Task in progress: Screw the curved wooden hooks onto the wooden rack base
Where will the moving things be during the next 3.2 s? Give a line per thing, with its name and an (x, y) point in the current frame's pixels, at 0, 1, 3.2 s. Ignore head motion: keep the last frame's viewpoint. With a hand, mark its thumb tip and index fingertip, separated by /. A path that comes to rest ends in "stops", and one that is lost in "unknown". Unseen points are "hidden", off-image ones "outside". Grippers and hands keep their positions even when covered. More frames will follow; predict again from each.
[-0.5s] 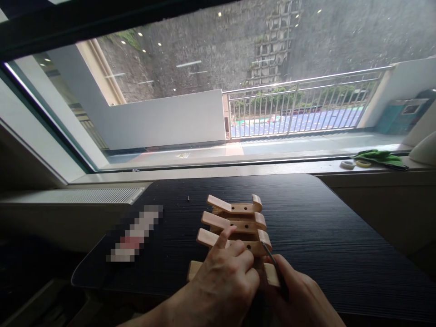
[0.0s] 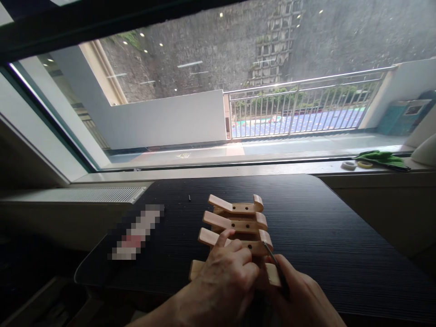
dark metal hex key: (277, 265) (265, 280) (252, 275)
left hand: (260, 283)/(258, 285) (255, 287)/(256, 293) (252, 288)/(254, 286)
right hand: (267, 276)/(264, 276) (299, 287)/(290, 285) (245, 250)/(258, 263)

